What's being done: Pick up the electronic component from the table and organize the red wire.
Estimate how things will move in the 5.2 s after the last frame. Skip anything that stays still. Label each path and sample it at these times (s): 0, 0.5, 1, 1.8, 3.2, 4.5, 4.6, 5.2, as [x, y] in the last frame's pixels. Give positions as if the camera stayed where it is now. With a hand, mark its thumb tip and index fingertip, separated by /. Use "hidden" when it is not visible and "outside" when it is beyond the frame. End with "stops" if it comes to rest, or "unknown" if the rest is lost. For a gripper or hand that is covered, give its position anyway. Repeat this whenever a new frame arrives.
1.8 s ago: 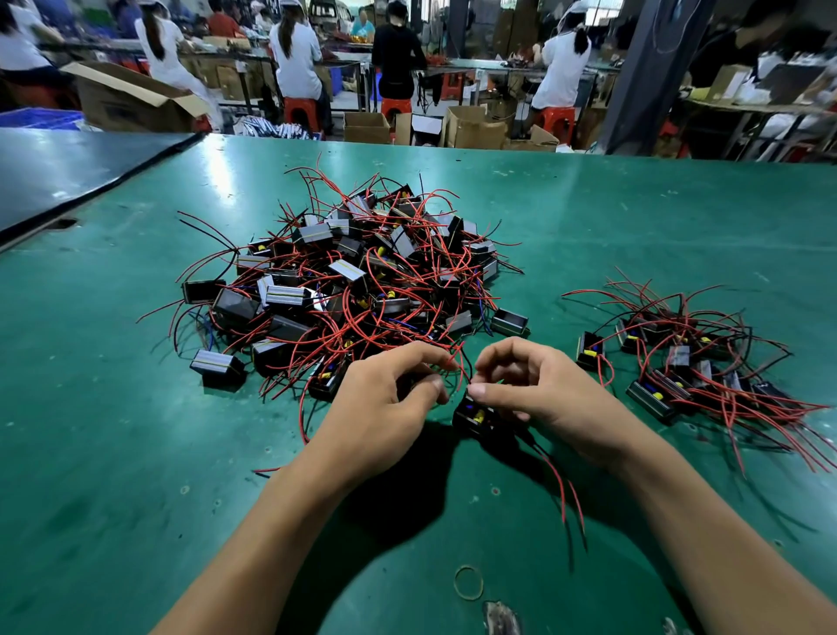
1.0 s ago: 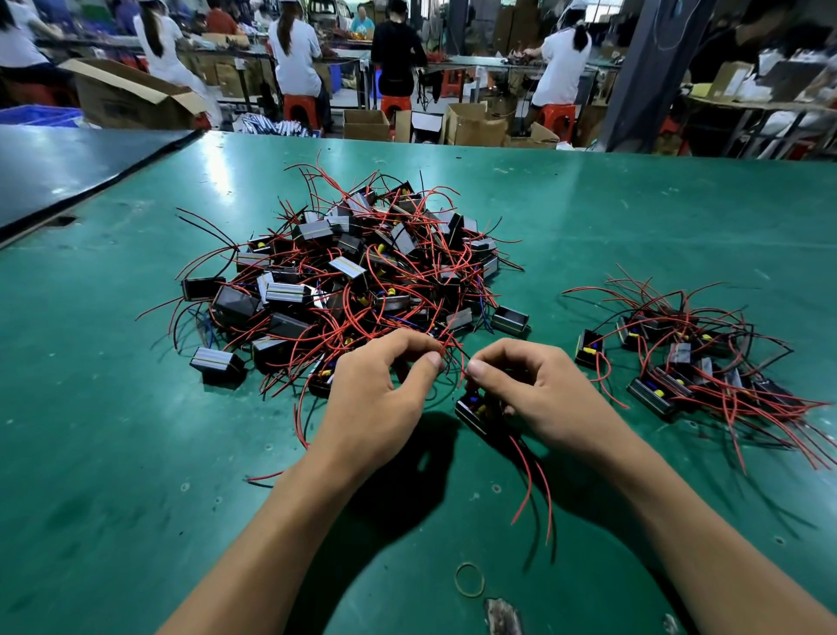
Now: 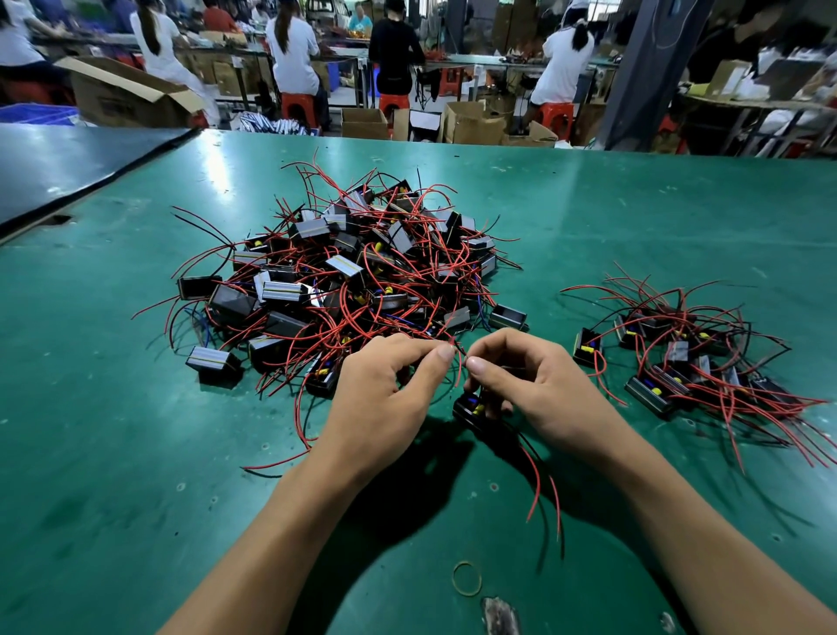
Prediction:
left hand: [445, 350]/[453, 345] [445, 360]/[457, 352] [448, 359]/[460, 347] [459, 369]/[461, 358] [449, 354]/[457, 351] [448, 356]/[456, 352] [449, 357]/[458, 354] [453, 361]/[458, 363]

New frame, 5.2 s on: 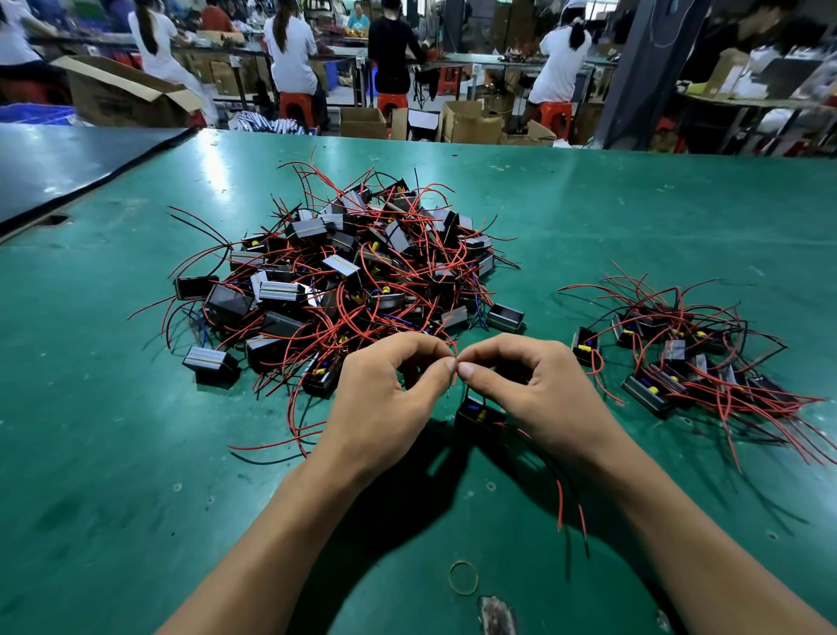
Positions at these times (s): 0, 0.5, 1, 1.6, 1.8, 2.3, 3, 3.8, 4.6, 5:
left hand: [449, 360]/[454, 363] [456, 368]/[454, 364] [455, 365]/[457, 354] [447, 363]/[452, 366] [448, 368]/[453, 370] [463, 375]/[464, 368] [458, 367]/[464, 354] [462, 377]/[460, 365] stops
right hand: [460, 368]/[457, 368] [461, 363]/[467, 368] [464, 349]/[462, 366] [470, 367]/[460, 356] [470, 372]/[458, 359] [464, 365]/[467, 365] [458, 348]/[470, 366] [470, 363]/[471, 363] [475, 375]/[463, 366] [478, 371]/[463, 365]

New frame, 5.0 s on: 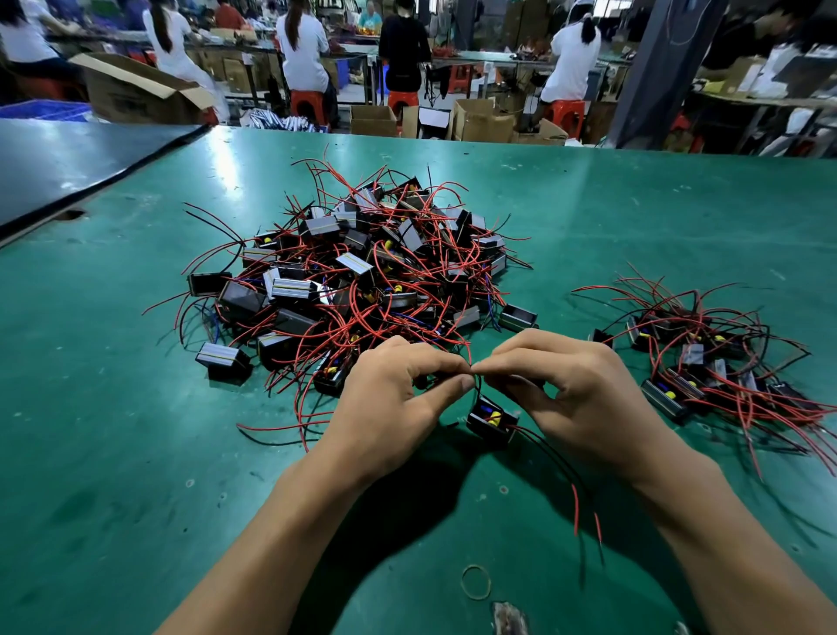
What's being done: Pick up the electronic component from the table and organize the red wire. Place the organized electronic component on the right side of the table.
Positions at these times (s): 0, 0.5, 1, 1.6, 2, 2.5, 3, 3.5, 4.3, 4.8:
black module with red and black wires: [492, 422] [491, 422] [491, 422] [489, 420] [512, 402] [628, 325] [628, 326] [626, 330] [625, 336] [625, 336]
black module with red and black wires: hidden hidden hidden [401, 419] [445, 409] [583, 334] [593, 330] [596, 321] stops
left hand: [470, 380]/[473, 371] [469, 383]/[474, 374] [471, 379]/[472, 363] [419, 343]/[427, 348] [412, 334]/[420, 337] [411, 331]/[420, 332] [423, 349]/[431, 349] [428, 361]/[434, 360] [429, 366]/[436, 366] [405, 362]/[407, 363]
right hand: [493, 373]/[477, 366] [483, 378]/[477, 371] [476, 365]/[484, 374] [467, 393]/[468, 387] [521, 357]/[519, 362] [666, 271]/[665, 281] [662, 296]/[667, 288] [621, 302]/[653, 265] [504, 333]/[497, 316] [329, 270]/[355, 248]

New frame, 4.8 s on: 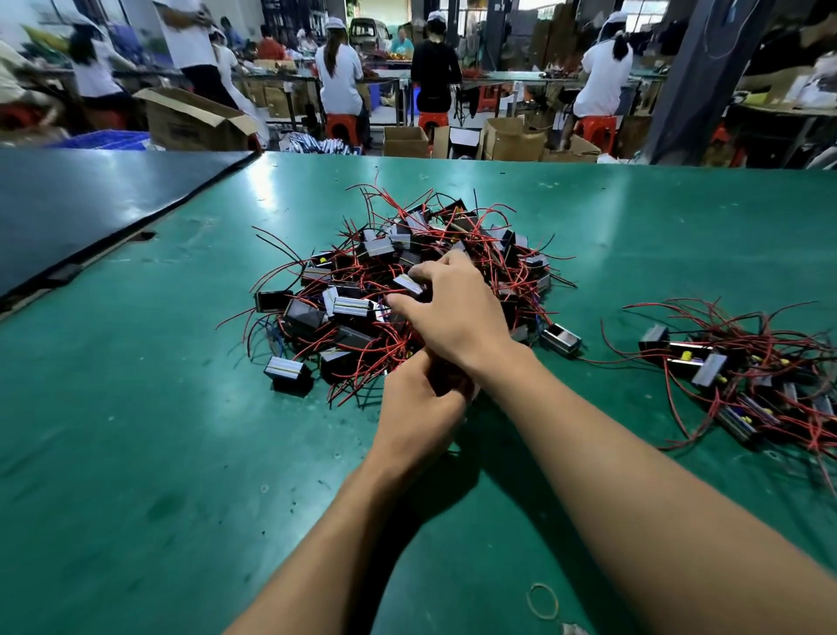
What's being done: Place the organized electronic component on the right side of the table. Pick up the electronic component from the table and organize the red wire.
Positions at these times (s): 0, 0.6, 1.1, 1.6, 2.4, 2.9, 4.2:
black module with red and black wires: [409, 285] [498, 309] [467, 351] [434, 356] [465, 372] [474, 379] [480, 394]
black module with red and black wires: hidden hidden hidden hidden [490, 205] [471, 166] [513, 388]
left hand: [461, 381]/[465, 381] [461, 352]/[443, 380] [464, 340]/[467, 331] [419, 343]/[435, 353] [456, 354]/[466, 356] [465, 358]/[473, 357] [519, 395]/[511, 380]
right hand: [389, 290]/[411, 269] [485, 275]/[488, 269] [472, 356]/[467, 342] [434, 271]/[429, 260] [486, 201]/[498, 180] [472, 155]/[475, 142] [517, 378]/[512, 370]

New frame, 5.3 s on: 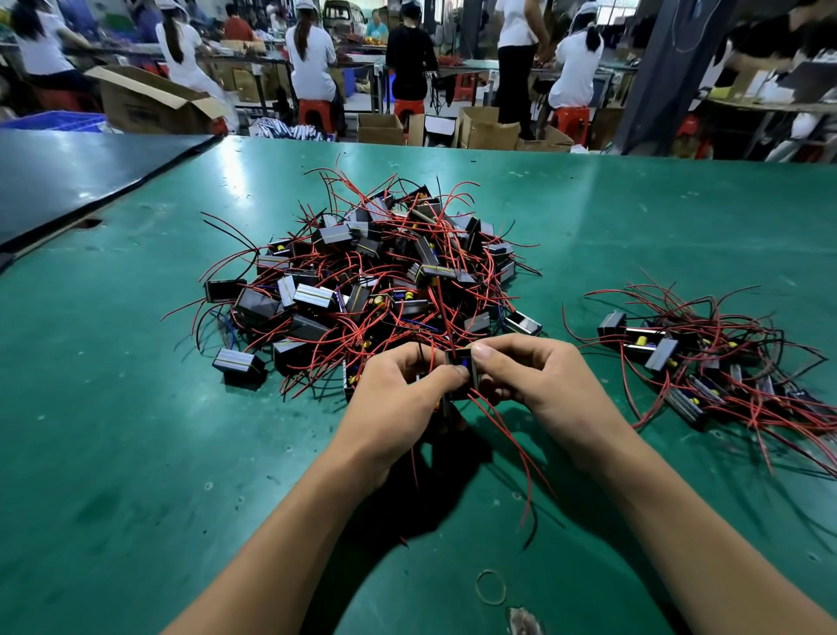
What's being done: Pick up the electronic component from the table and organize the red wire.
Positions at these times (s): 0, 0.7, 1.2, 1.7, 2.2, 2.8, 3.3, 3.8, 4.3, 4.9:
black module with red and black wires: [438, 389] [448, 406] [459, 449] [460, 440] [456, 429] [452, 421] [451, 419] stops
black module with red and black wires: [469, 371] [501, 398] [521, 432] [524, 432] [521, 424] [520, 430] [520, 431] [521, 433] [523, 436] [512, 429]
left hand: [463, 371]/[459, 378] [459, 402]/[472, 380] [460, 415]/[461, 410] [490, 425]/[479, 409] [459, 410]/[466, 408] [463, 383]/[466, 379] [468, 381]/[467, 378] [458, 381]/[467, 377] [465, 374]/[466, 378] [461, 374]/[465, 369]
right hand: [475, 350]/[463, 354] [493, 377]/[493, 381] [490, 387]/[488, 380] [498, 382]/[497, 375] [499, 386]/[498, 375] [487, 389]/[489, 394] [483, 389]/[487, 396] [482, 393]/[489, 400] [475, 390]/[481, 397] [472, 360]/[470, 356]

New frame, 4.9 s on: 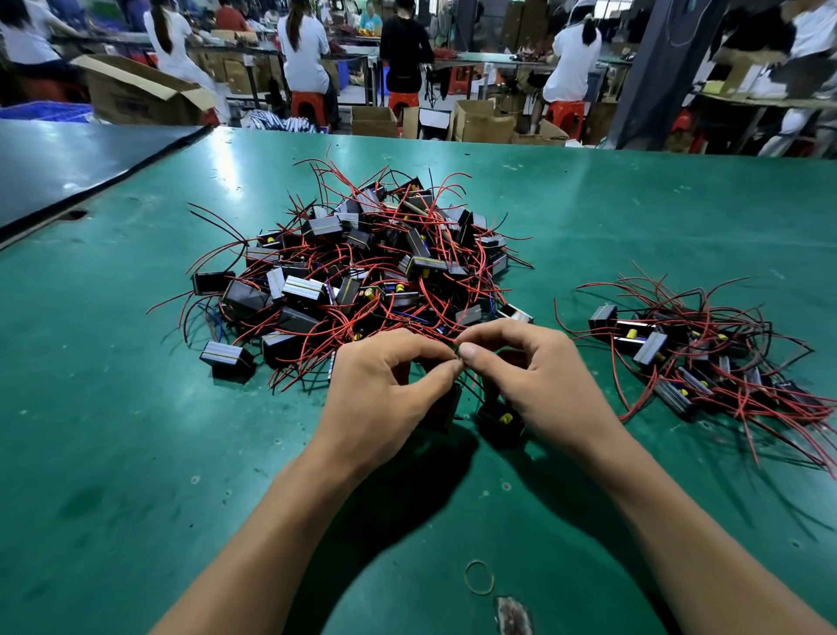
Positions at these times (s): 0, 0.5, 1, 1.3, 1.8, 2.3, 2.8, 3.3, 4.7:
black module with red and black wires: [441, 405] [441, 406] [442, 409] [441, 407] [436, 412] [430, 422] [432, 415] [423, 413] [423, 435]
left hand: [450, 366]/[455, 360] [455, 366]/[458, 359] [454, 367]/[460, 361] [450, 366]/[456, 358] [451, 370]/[452, 367] [455, 383]/[451, 379] [454, 376]/[456, 369] [444, 377]/[446, 375] [426, 372]/[429, 380]
right hand: [462, 352]/[459, 348] [466, 354]/[467, 353] [455, 360]/[455, 357] [458, 350]/[466, 363] [459, 371]/[465, 373] [456, 383]/[450, 372] [455, 362]/[462, 383] [459, 375]/[451, 359] [464, 389]/[461, 401]

